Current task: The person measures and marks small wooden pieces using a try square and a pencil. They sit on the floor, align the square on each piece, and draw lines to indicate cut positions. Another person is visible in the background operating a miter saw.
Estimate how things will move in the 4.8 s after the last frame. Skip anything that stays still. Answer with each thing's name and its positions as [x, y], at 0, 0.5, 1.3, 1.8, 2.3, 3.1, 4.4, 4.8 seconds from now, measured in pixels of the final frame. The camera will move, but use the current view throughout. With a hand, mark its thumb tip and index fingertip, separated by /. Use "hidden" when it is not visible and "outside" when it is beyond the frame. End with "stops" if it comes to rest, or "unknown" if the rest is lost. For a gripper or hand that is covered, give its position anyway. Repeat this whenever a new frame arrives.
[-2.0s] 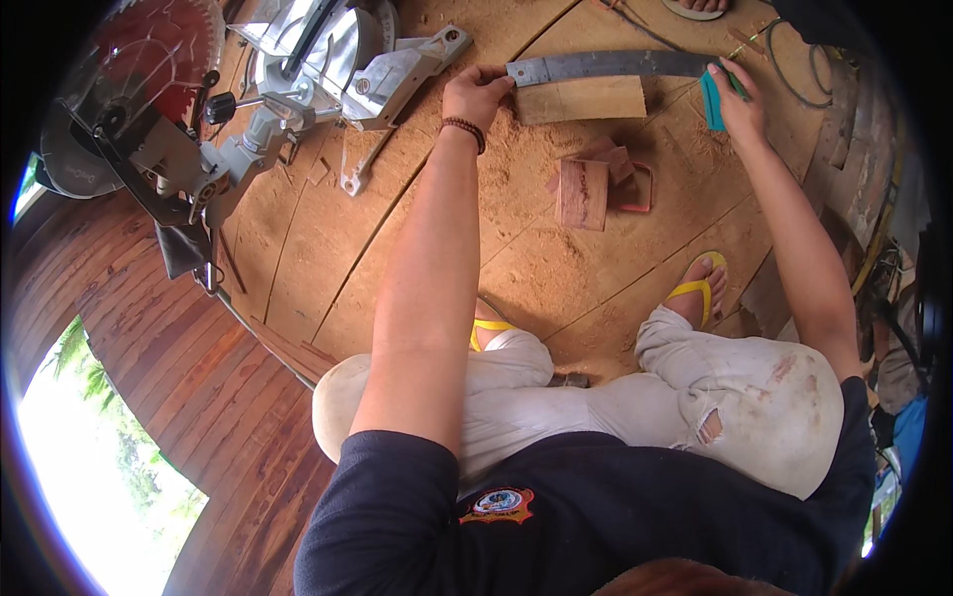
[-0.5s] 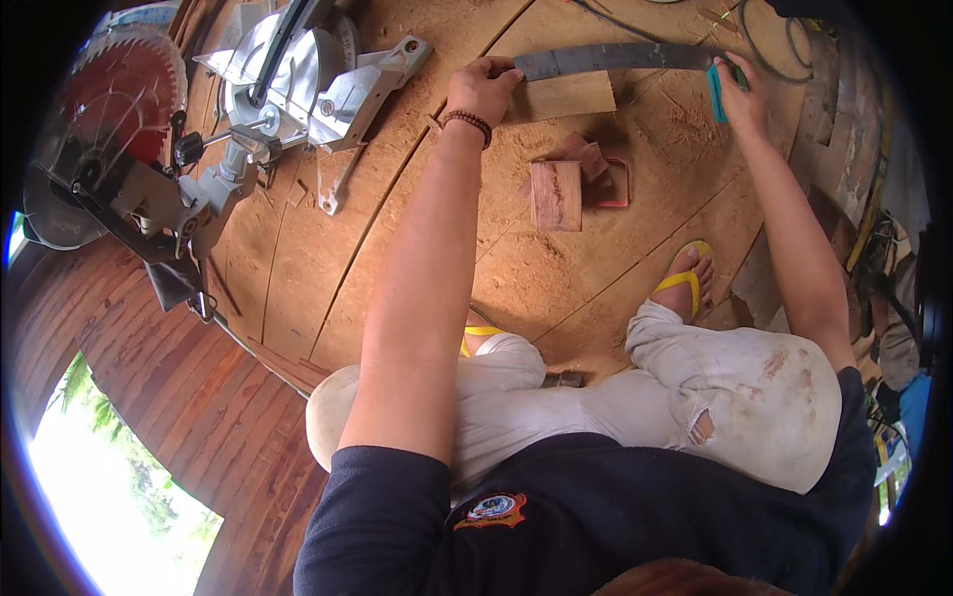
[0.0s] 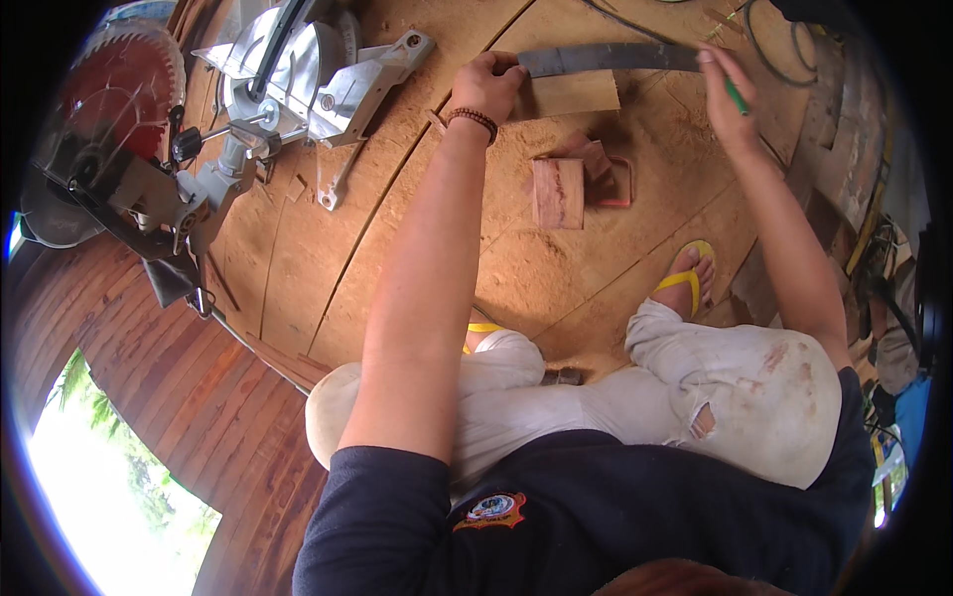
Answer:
steel try square with teal handle: [634, 57] [635, 53] [639, 53] [639, 54] [643, 53] [614, 44] [688, 93] [699, 118]
green pencil: [734, 94] [617, 96] [620, 91] [615, 89] [615, 89] [673, 76] [709, 138] [707, 153]
left hand: [523, 70]/[514, 63] [528, 70]/[517, 64] [555, 73]/[519, 65] [558, 73]/[516, 62] [555, 72]/[518, 64] [543, 67]/[516, 61] [549, 112]/[518, 82] [558, 96]/[516, 61]
right hand: [698, 59]/[696, 43] [594, 85]/[586, 64] [595, 87]/[594, 72] [593, 85]/[593, 73] [591, 85]/[593, 73] [672, 68]/[666, 39] [689, 130]/[707, 115] [696, 143]/[714, 123]

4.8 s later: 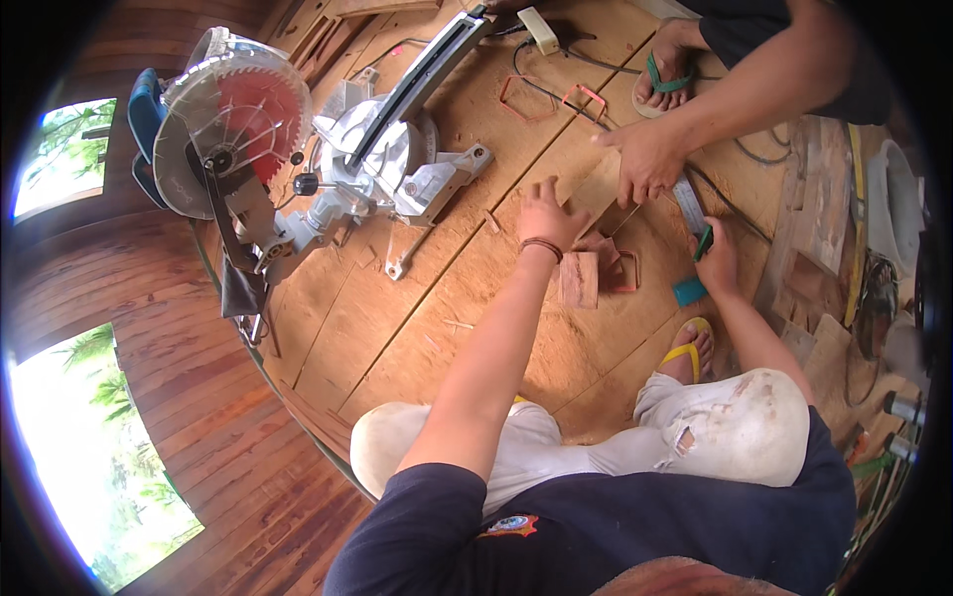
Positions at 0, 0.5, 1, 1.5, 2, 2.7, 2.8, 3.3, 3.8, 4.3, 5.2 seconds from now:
steel try square with teal handle: [692, 213] [681, 196] [687, 196] [695, 216] stops
green pencil: [703, 243] [699, 234] [704, 231] [735, 259] hidden hidden hidden [903, 428] hidden hidden hidden
long pale wooden block: [599, 192] [370, 152] [370, 152] [370, 152] [370, 152] [370, 152] [370, 152] hidden hidden hidden hidden
right hand: [693, 235]/[707, 216] [696, 227]/[704, 207] [701, 227]/[706, 207] [727, 254]/[725, 243] [817, 503]/[819, 490] unknown

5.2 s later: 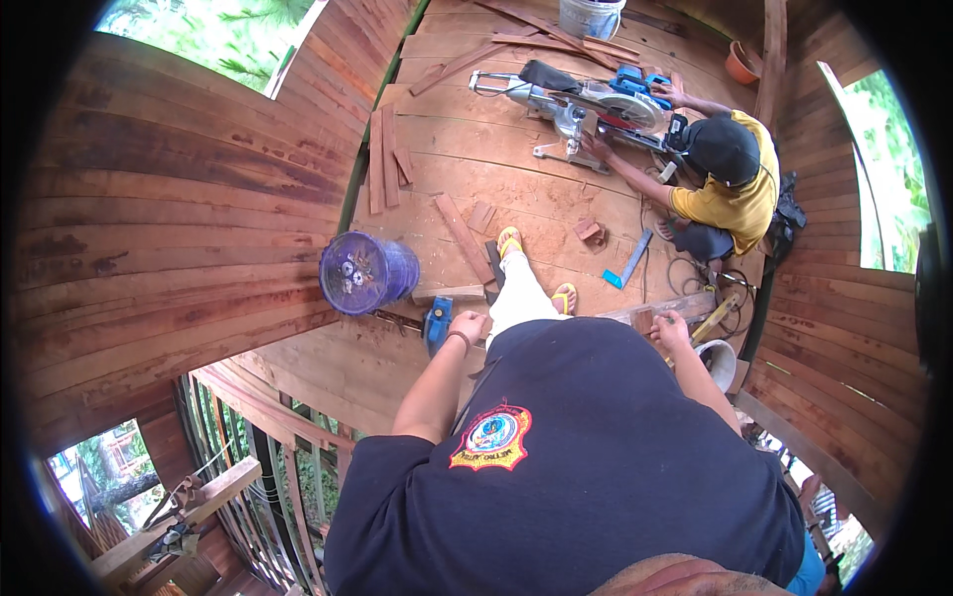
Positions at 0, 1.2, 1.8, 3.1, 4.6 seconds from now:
left hand: [484, 315]/[481, 320] [511, 411]/[509, 409] [417, 377]/[418, 378] [384, 406]/[386, 406] [404, 410]/[406, 410]
right hand: [655, 317]/[656, 316] [610, 240]/[611, 238] [598, 369]/[600, 368] [543, 397]/[550, 394] [549, 391]/[556, 387]

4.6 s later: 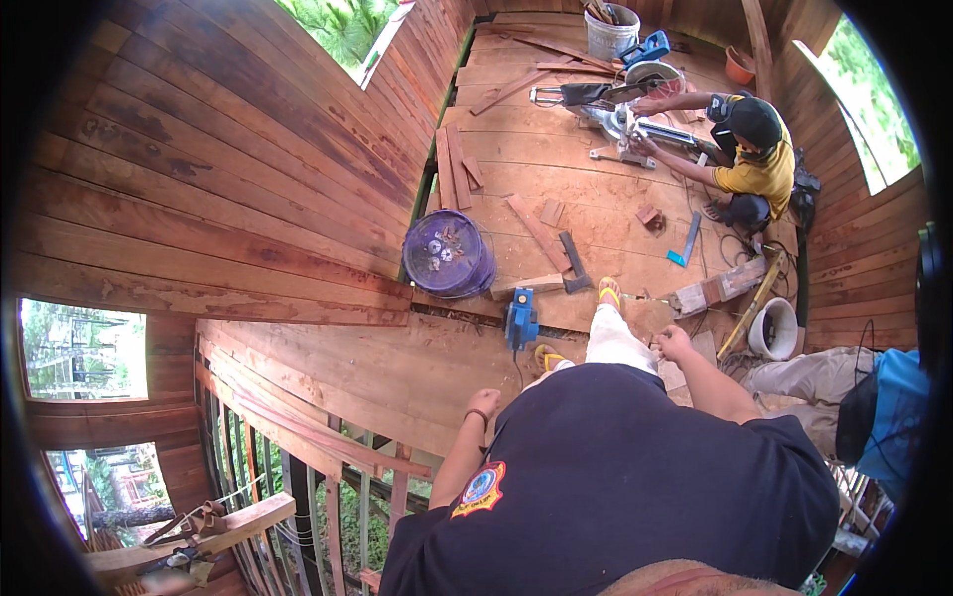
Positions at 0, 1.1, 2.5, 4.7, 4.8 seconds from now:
left hand: [498, 393]/[499, 393] [501, 384]/[501, 388] [501, 387]/[502, 388] [648, 544]/[707, 552] [643, 569]/[696, 580]

